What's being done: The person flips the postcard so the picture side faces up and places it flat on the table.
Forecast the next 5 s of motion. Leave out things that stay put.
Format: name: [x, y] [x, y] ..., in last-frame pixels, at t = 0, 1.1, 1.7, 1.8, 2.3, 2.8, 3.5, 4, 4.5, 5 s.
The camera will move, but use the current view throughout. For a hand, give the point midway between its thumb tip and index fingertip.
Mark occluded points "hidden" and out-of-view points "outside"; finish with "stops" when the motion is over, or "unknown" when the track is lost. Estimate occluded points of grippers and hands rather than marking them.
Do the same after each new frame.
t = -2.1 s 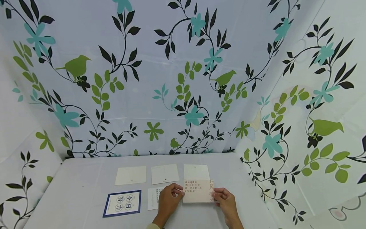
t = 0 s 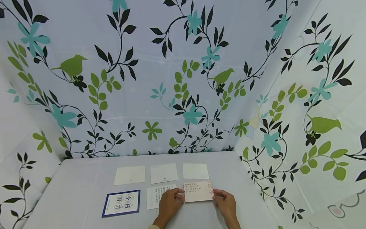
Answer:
left hand: [181, 195] [181, 192] [180, 189] [180, 189] [180, 188] [179, 181] [181, 172] [179, 172] stops
right hand: [210, 194] [210, 192] [209, 189] [209, 189] [208, 188] [207, 185] [206, 178] [204, 172] [203, 170] [201, 171]

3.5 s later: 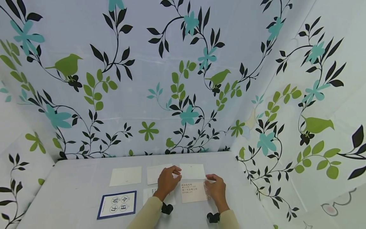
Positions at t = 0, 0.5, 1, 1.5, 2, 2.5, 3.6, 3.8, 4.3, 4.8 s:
left hand: [178, 173] [176, 172] [176, 171] [176, 170] [176, 171] [175, 171] [174, 169] [174, 168] stops
right hand: [203, 178] [201, 173] [200, 171] [198, 171] [200, 168] [201, 170] [200, 169] stops

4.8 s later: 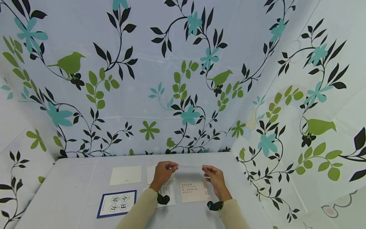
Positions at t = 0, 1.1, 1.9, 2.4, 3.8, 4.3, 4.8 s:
left hand: [175, 166] [173, 167] [174, 169] [175, 172] [176, 174] [177, 174] [173, 172]
right hand: [201, 167] [201, 168] [201, 169] [200, 171] [202, 176] [201, 174] [198, 173]

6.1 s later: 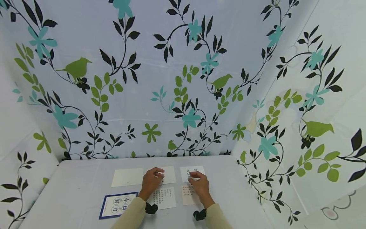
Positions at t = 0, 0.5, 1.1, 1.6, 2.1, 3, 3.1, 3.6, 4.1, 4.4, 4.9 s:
left hand: [161, 173] [154, 172] [149, 173] [147, 175] [147, 175] [147, 176] [147, 176] [144, 176] stops
right hand: [186, 175] [181, 175] [175, 175] [172, 177] stops

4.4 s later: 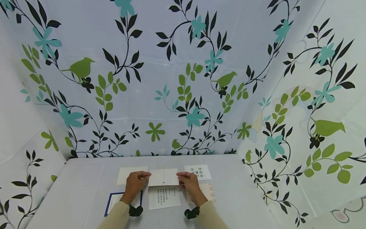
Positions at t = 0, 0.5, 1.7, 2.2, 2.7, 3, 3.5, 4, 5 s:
left hand: [147, 176] [147, 176] [147, 175] [147, 174] [147, 174] [147, 174] [146, 174] [144, 174] [139, 176]

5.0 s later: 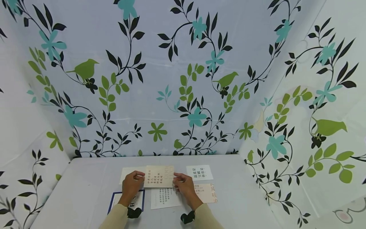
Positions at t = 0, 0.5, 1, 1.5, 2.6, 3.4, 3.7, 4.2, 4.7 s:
beige postcard with brown text: [159, 177] [159, 177] [159, 174] [163, 172] stops
left hand: [141, 175] [141, 176] [142, 175] [145, 174] [144, 174] [132, 173] [127, 173] [118, 175] [117, 176]
right hand: [171, 177] [170, 178] [170, 176] [172, 175] [171, 176] [162, 177] [157, 177] [150, 179] [143, 179]

